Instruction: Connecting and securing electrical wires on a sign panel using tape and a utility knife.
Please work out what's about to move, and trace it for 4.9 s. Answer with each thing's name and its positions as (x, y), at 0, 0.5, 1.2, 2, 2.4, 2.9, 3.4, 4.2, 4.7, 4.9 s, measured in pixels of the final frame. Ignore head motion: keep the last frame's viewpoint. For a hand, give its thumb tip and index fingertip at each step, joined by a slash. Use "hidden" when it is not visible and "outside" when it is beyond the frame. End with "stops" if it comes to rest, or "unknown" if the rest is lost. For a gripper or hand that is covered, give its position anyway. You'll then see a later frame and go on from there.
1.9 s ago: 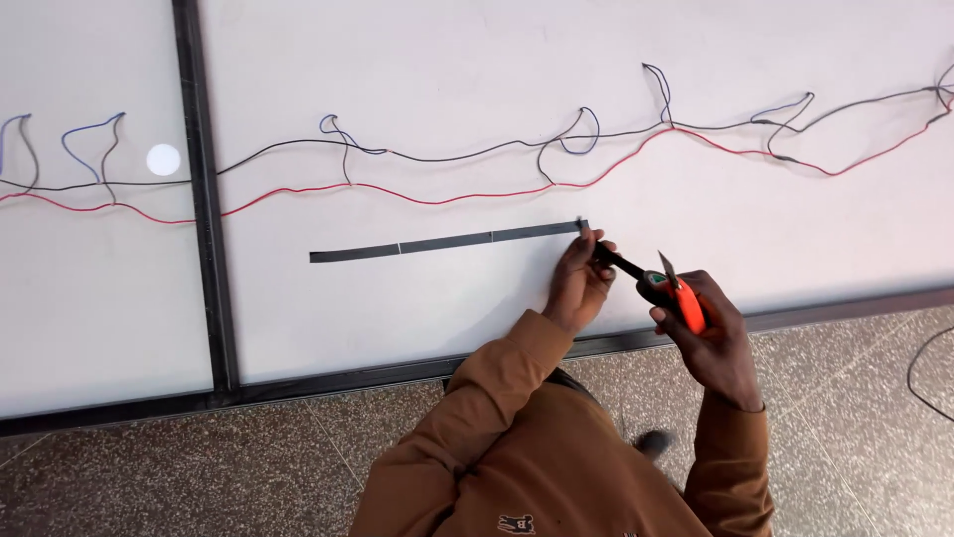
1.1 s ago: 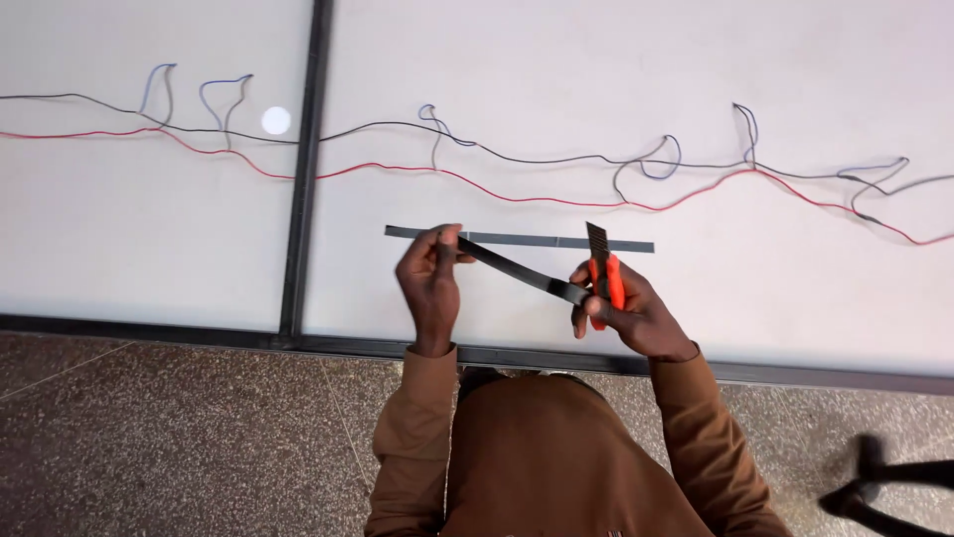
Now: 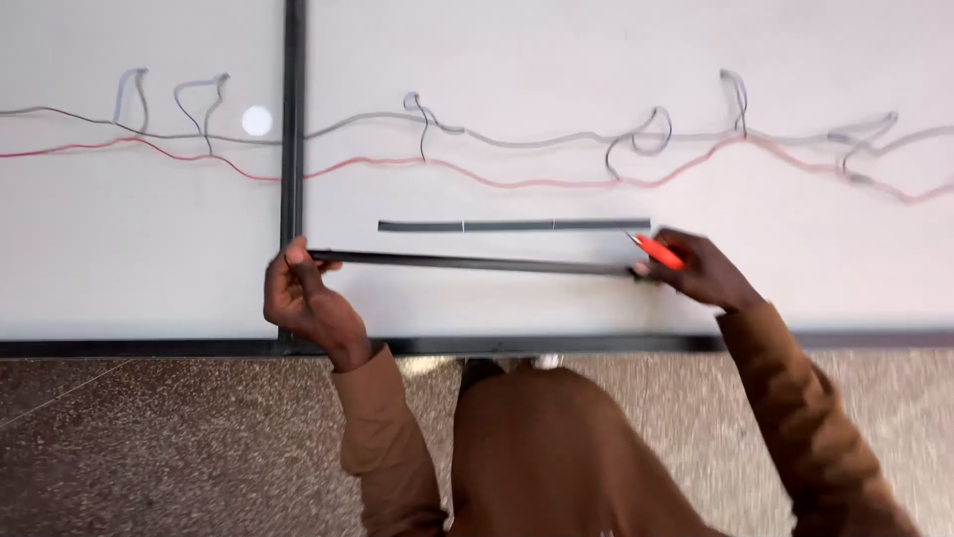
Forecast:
orange utility knife: (659, 252) (684, 259) (678, 255) (680, 245) (721, 238) (478, 280) (465, 302) (550, 290) (622, 308) (626, 305)
black electrical tape roll: (641, 272) (672, 275) (666, 274) (663, 259) (678, 265) (668, 263) stops
left hand: (292, 250)/(300, 237) (361, 243)/(367, 240) (360, 246)/(344, 231) (705, 317)/(649, 256) (616, 309)/(576, 256) (440, 299)/(417, 256) (435, 305)/(419, 264) (516, 362)/(519, 279) stops
right hand: (637, 269)/(652, 264) (672, 275)/(695, 262) (668, 274)/(686, 263) (669, 263)/(680, 256) (696, 251)/(709, 225) (482, 298)/(478, 274) (462, 315)/(465, 286) (548, 311)/(555, 274) (615, 325)/(625, 290) (623, 318)/(632, 287)

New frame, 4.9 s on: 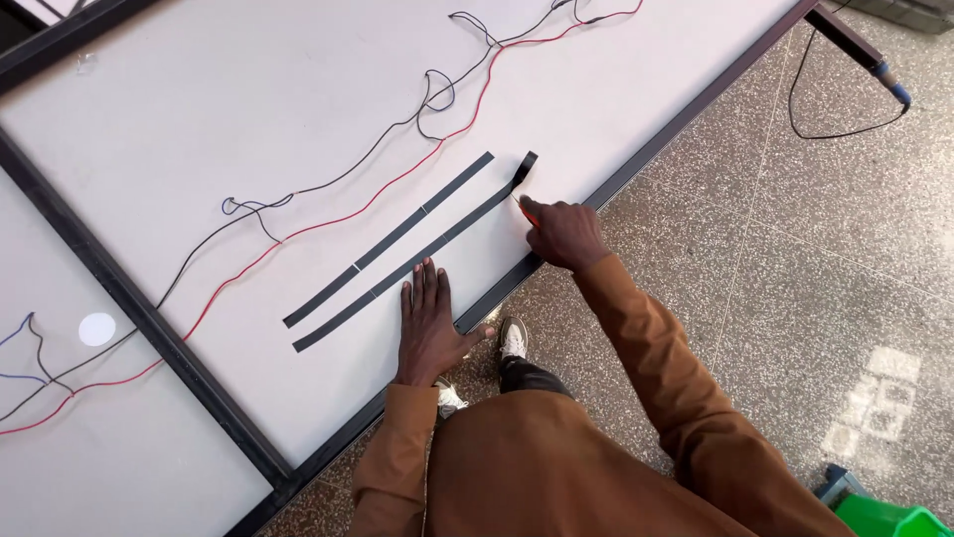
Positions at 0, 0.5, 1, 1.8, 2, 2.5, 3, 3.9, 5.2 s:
orange utility knife: (531, 218) (578, 189) (560, 133) (565, 140) (558, 133) (548, 131) (544, 138) (556, 124) (570, 128)
short piece of black tape: (458, 182) (458, 182) (458, 182) (458, 182) (458, 182) (458, 182) (458, 182) (471, 175) (536, 87)
left hand: (497, 328)/(443, 269) (499, 306)/(459, 262) (519, 198)/(508, 198) (514, 183)/(508, 188) (497, 169)/(497, 172) (494, 170)/(496, 165) (494, 179)/(501, 161) (493, 162)/(498, 160) (521, 90)/(525, 88)
right hand: (537, 228)/(524, 202) (574, 206)/(568, 166) (553, 155)/(550, 115) (570, 161)/(555, 130) (578, 146)/(555, 127) (567, 131)/(544, 129) (562, 143)/(538, 136) (573, 132)/(553, 118) (527, 102)/(518, 110)

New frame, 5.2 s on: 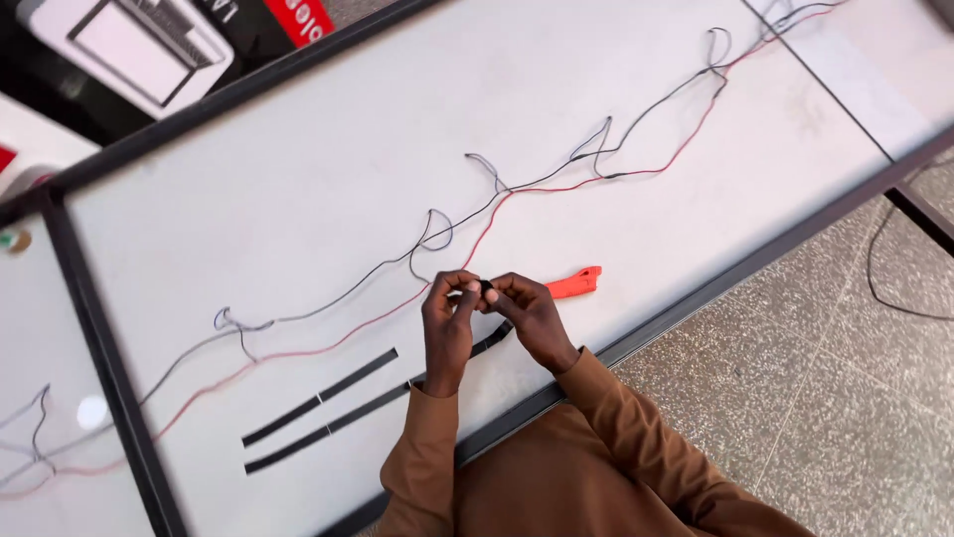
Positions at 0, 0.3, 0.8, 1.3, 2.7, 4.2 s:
short piece of black tape: (484, 291) (545, 237) (681, 123) (598, 121) (509, 102) (524, 38)
red, black and blue wire harness: (504, 191) (504, 191) (500, 194) (507, 191) (486, 183) (495, 168)
left hand: (475, 284)/(480, 282) (469, 256)/(478, 258) (493, 203)/(492, 198) (493, 203)/(495, 171) (478, 180)/(482, 165) (478, 174)/(488, 162)
right hand: (484, 290)/(478, 292) (545, 265)/(539, 269) (568, 227)/(563, 233) (514, 191)/(507, 193) (489, 178)/(483, 184) (511, 171)/(497, 118)

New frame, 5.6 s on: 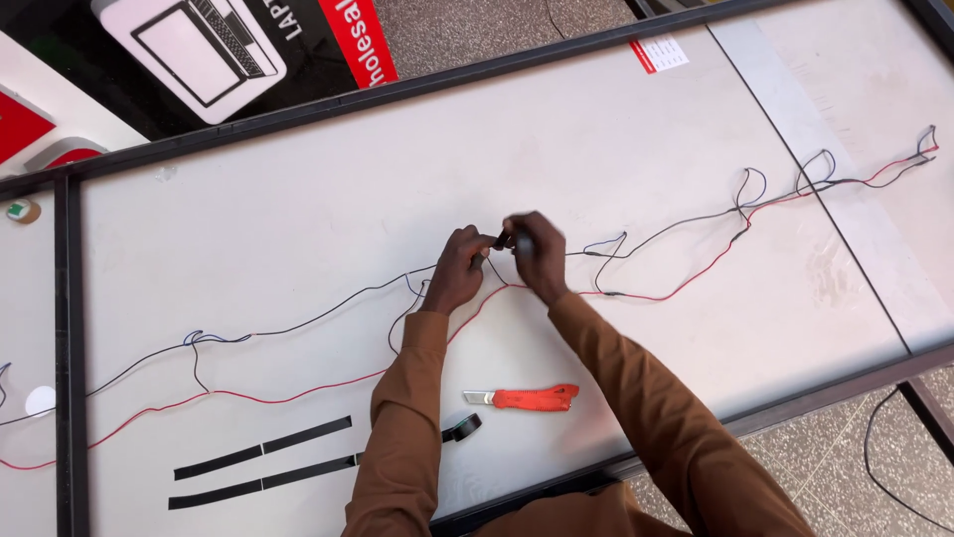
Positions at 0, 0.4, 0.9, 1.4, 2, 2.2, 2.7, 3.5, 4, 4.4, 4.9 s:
short piece of black tape: (507, 240) (505, 219) (507, 246) (503, 260) (508, 257) (508, 260) (522, 241) (507, 251) (506, 251) (496, 262) (513, 240)
red, black and blue wire harness: (495, 254) (495, 258) (498, 273) (498, 269) (499, 270) (501, 272) (503, 272) (495, 261) (502, 270) (497, 265) (499, 256)
left hand: (484, 249)/(496, 252) (476, 267)/(493, 251) (486, 277)/(499, 266) (493, 256)/(501, 257) (486, 275)/(501, 272) (486, 275)/(506, 265) (489, 279)/(510, 267) (491, 255)/(500, 253) (493, 271)/(502, 262) (481, 255)/(486, 265) (494, 252)/(505, 253)
right hand: (508, 223)/(504, 225) (492, 241)/(500, 248) (504, 244)/(523, 215) (509, 250)/(502, 217) (498, 244)/(504, 249) (507, 252)/(504, 258) (521, 229)/(518, 242) (517, 246)/(506, 245) (504, 244)/(499, 252) (515, 268)/(493, 219) (506, 227)/(506, 234)

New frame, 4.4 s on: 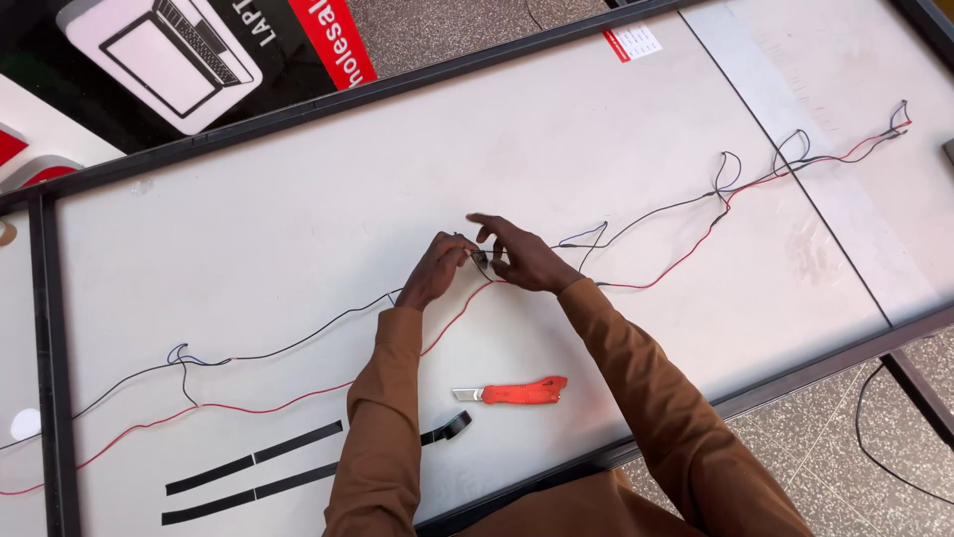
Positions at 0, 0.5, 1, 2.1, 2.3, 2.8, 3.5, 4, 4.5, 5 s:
short piece of black tape: (480, 258) (496, 235) (496, 248) (495, 256) (499, 251) (503, 254) (506, 266) (482, 249) (488, 277) (484, 265)
red, black and blue wire harness: (481, 261) (483, 251) (488, 264) (493, 265) (500, 267) (501, 263) (504, 272) (484, 273) (489, 278) (485, 271)
left hand: (465, 252)/(470, 261) (477, 248)/(489, 248) (484, 263)/(488, 260) (492, 270)/(492, 248) (492, 267)/(500, 255) (497, 265)/(500, 265) (497, 263)/(498, 266) (475, 244)/(484, 244) (481, 274)/(491, 256) (482, 254)/(485, 261)
right hand: (500, 262)/(474, 215) (489, 222)/(489, 229) (486, 251)/(497, 222) (498, 252)/(489, 245) (501, 246)/(519, 207) (497, 230)/(494, 228) (510, 251)/(497, 225) (495, 271)/(489, 264) (505, 271)/(488, 277) (495, 275)/(494, 279)

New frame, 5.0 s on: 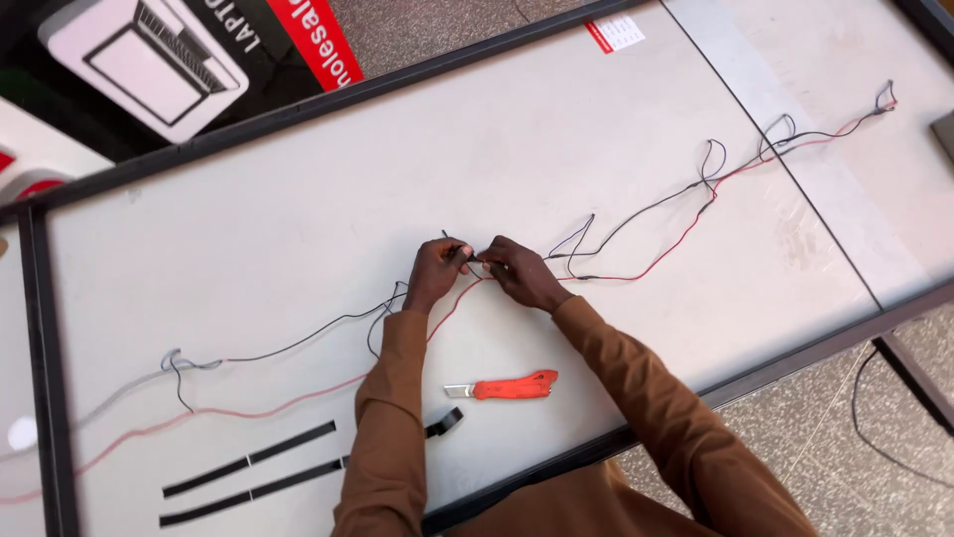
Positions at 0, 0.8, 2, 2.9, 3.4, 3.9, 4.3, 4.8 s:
left hand: (471, 247)/(474, 254) (463, 276)/(473, 261) (467, 261)/(475, 243) (458, 264)/(464, 265) (456, 269)/(467, 268) (466, 268)/(472, 265) (455, 264)/(462, 273) (465, 275)/(468, 265)
right hand: (484, 267)/(483, 271) (482, 269)/(479, 276) (481, 272)/(476, 267) (470, 270)/(467, 267) (467, 250)/(467, 251) (479, 252)/(485, 236) (475, 274)/(470, 262) (470, 252)/(470, 261)

